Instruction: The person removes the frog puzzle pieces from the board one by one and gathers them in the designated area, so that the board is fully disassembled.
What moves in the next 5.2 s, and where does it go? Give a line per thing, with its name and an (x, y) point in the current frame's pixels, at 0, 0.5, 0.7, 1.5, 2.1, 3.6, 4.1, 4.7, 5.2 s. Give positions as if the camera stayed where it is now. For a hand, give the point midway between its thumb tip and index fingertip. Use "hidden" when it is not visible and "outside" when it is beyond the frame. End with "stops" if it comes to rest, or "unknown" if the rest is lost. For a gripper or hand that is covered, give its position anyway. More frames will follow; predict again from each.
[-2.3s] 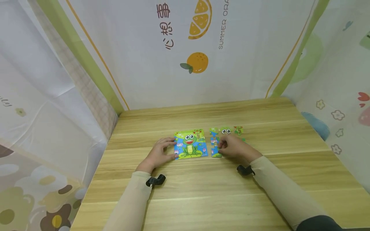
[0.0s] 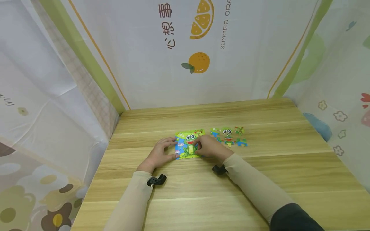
green frog belly puzzle piece: (191, 152) (191, 151) (191, 152) (191, 151) (192, 150) (206, 147) (217, 147) (229, 148) (231, 152)
right hand: (191, 150) (191, 151) (191, 151) (193, 149) (193, 149) (208, 146) (220, 146) (232, 148) (234, 151)

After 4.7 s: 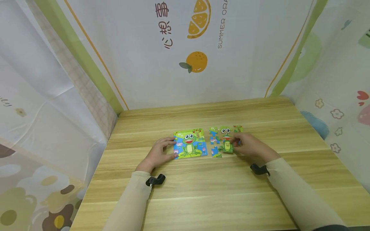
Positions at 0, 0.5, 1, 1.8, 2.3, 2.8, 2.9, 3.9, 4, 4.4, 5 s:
right hand: (230, 147) (232, 150) (232, 150) (231, 149) (215, 146) (202, 147) (201, 147) (199, 150) (199, 150) (199, 149) (199, 146)

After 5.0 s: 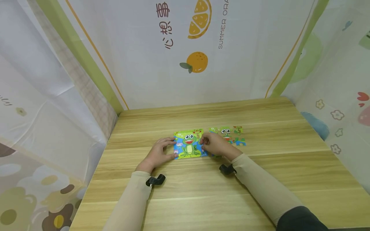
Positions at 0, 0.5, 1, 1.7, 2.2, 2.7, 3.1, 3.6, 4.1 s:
blue and green corner puzzle piece: (201, 150) (200, 149) (203, 148) (216, 146) (227, 144) (238, 147) (243, 148) (245, 151) (245, 151)
right hand: (199, 146) (200, 146) (203, 145) (218, 142) (228, 141) (239, 143) (244, 144) (246, 148) (246, 148)

